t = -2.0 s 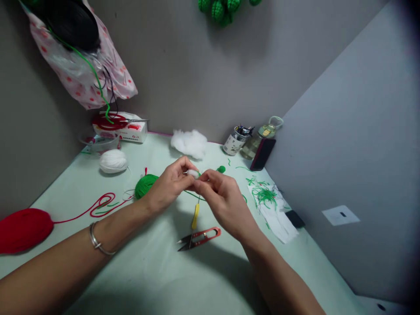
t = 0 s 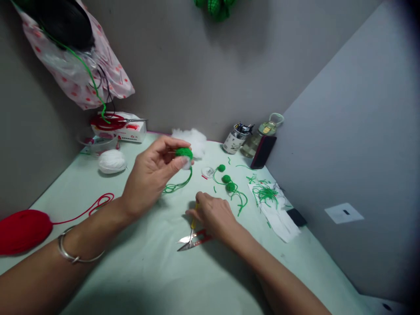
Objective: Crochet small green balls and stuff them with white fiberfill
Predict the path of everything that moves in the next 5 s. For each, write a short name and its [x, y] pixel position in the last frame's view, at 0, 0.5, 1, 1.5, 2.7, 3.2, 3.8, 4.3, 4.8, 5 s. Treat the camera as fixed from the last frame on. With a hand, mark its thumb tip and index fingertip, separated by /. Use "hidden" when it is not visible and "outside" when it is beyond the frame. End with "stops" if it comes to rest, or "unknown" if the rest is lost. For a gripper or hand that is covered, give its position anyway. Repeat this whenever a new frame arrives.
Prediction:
small green crochet ball with white stuffing: [184, 155] [194, 167] [200, 176] [200, 178] [194, 167] [206, 180] [200, 184] [207, 181] [199, 183] [201, 181]
yellow-handled crochet hook: [192, 230] [224, 201] [225, 215] [227, 221] [219, 200] [229, 192] [215, 201] [233, 194] [218, 203] [228, 198]
left hand: [189, 155]/[190, 146] [199, 173]/[201, 162] [202, 180]/[208, 171] [202, 179]/[209, 177] [199, 166]/[200, 163] [208, 181]/[212, 172] [206, 186]/[206, 182] [214, 185]/[213, 180] [206, 183]/[205, 178] [207, 183]/[210, 177]
right hand: [193, 210]/[197, 206] [219, 185]/[216, 189] [208, 187]/[203, 201] [209, 187]/[204, 200] [210, 194]/[202, 199] [208, 183]/[216, 197] [202, 199]/[202, 209] [212, 184]/[216, 201] [203, 194]/[202, 206] [207, 186]/[206, 201]

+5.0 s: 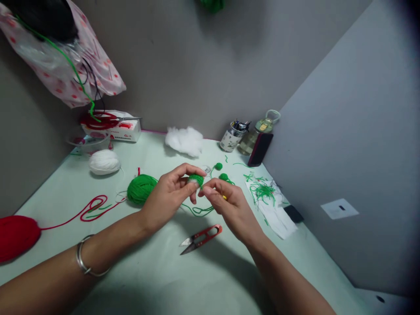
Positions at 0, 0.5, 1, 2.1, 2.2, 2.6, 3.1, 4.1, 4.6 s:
small green crochet ball with white stuffing: [196, 180] [202, 182] [187, 174] [196, 184] [197, 186] [194, 177] [188, 166] [197, 187] [194, 171]
yellow-handled crochet hook: [224, 197] [229, 193] hidden [213, 217] [213, 225] [206, 216] [236, 206] hidden hidden
left hand: [202, 182]/[205, 176] [208, 185]/[210, 178] [194, 173]/[187, 169] [200, 186]/[200, 182] [199, 188]/[201, 184] [189, 179]/[205, 175] [195, 170]/[191, 160] [197, 189]/[206, 187] [199, 170]/[200, 165]
right hand: [202, 185]/[202, 201] [204, 183]/[211, 202] [224, 177]/[216, 169] [198, 190]/[195, 211] [194, 195]/[192, 215] [195, 194]/[187, 211] [208, 201]/[210, 210] [197, 210]/[194, 226] [221, 207]/[204, 206]

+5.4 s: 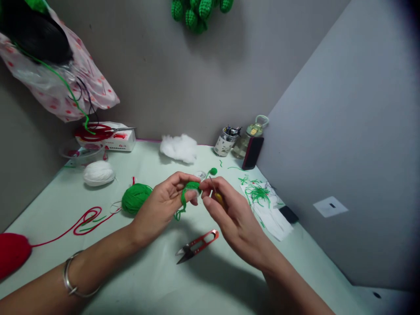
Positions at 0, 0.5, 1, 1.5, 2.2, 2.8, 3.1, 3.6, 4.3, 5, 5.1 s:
small green crochet ball with white stuffing: [192, 188] [186, 187] [189, 188] [186, 182] [182, 175] [177, 173] [174, 174] [172, 171] [180, 176] stops
yellow-handled crochet hook: [219, 199] [216, 235] [222, 227] [211, 238] [201, 188] [207, 185] [190, 200] [197, 207] [208, 217] [203, 221] [206, 218]
left hand: [200, 189]/[200, 183] [191, 185]/[191, 183] [197, 187]/[191, 185] [200, 188]/[198, 190] [187, 177]/[184, 170] [183, 173]/[179, 166] [178, 174]/[181, 169] [178, 170]/[176, 168] [182, 178]/[183, 170] [179, 175]/[183, 174] [177, 175]/[181, 171]
right hand: [206, 195]/[201, 197] [192, 200]/[186, 218] [198, 191]/[194, 207] [183, 193]/[176, 203] [183, 176]/[188, 181] [179, 184]/[188, 179] [167, 190]/[174, 196] [166, 213]/[163, 218] [184, 185]/[175, 202] [176, 190]/[173, 206] [178, 188]/[175, 207]

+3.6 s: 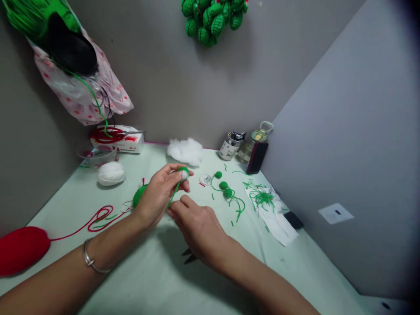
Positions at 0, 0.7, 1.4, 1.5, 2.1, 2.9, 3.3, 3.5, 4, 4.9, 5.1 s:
small green crochet ball with white stuffing: [183, 173] [191, 178] [190, 180] [189, 178] [187, 171] [192, 181] [188, 180] [191, 182] [192, 184] [195, 183] [193, 186]
yellow-handled crochet hook: [207, 207] [218, 217] [214, 221] [217, 218] [216, 196] [213, 197] [208, 199] [212, 195] [216, 195] hidden hidden
left hand: [189, 172]/[186, 170] [194, 179]/[193, 172] [191, 177]/[193, 176] [189, 177]/[192, 173] [188, 170]/[189, 166] [197, 184]/[196, 177] [192, 177]/[187, 177] [196, 181]/[189, 179] [198, 183]/[190, 180] [201, 182]/[190, 183] [199, 183]/[186, 183]
right hand: [176, 213]/[173, 218] [195, 187]/[187, 201] [189, 190]/[186, 205] [192, 188]/[189, 206] [203, 182]/[198, 189] [191, 188]/[198, 204] [190, 185]/[191, 201] [191, 181]/[196, 199] [194, 188]/[203, 201] [198, 188]/[207, 200] [195, 198]/[195, 209]

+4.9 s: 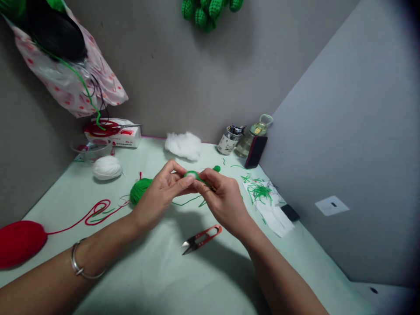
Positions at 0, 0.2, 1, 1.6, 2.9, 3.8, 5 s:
small green crochet ball with white stuffing: [192, 176] [189, 179] [186, 174] [187, 173] [190, 178] [184, 185] [183, 209]
yellow-handled crochet hook: hidden hidden [222, 180] [211, 193] hidden hidden [193, 232]
left hand: [198, 175]/[187, 176] [196, 176]/[183, 176] [191, 172]/[193, 168] [194, 177]/[193, 169] [195, 178]/[195, 177] [187, 188]/[191, 185] [199, 158]/[201, 150]
right hand: [195, 181]/[205, 193] [192, 190]/[192, 202] [201, 178]/[203, 173] [190, 179]/[193, 187] [195, 179]/[197, 194] [188, 195]/[189, 206] [195, 154]/[194, 156]

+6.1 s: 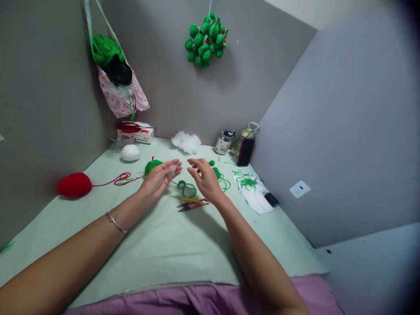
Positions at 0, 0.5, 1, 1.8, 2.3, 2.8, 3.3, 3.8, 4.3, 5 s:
small green crochet ball with white stuffing: [182, 185] [184, 176] [183, 182] [178, 186] [183, 182] [182, 185] [179, 187] [171, 187] [178, 190] [177, 187]
small tuft of white fiberfill: [177, 167] [166, 174] [171, 186] [171, 190] [169, 186] [171, 186] [173, 192] [172, 188] [176, 190] [175, 191]
left hand: [179, 165]/[180, 162] [165, 168]/[166, 166] [177, 185]/[175, 179] [180, 187]/[177, 183] [175, 184]/[171, 178] [174, 183]/[175, 179] [176, 193]/[178, 184] [177, 189]/[175, 185] stops
right hand: [188, 170]/[183, 164] [180, 180]/[179, 173] [181, 185]/[180, 182] [185, 181]/[186, 189] [180, 186]/[184, 198] [179, 188]/[182, 200] [179, 193]/[179, 202] [173, 189]/[174, 201] [178, 188]/[180, 198] [176, 188]/[179, 199]

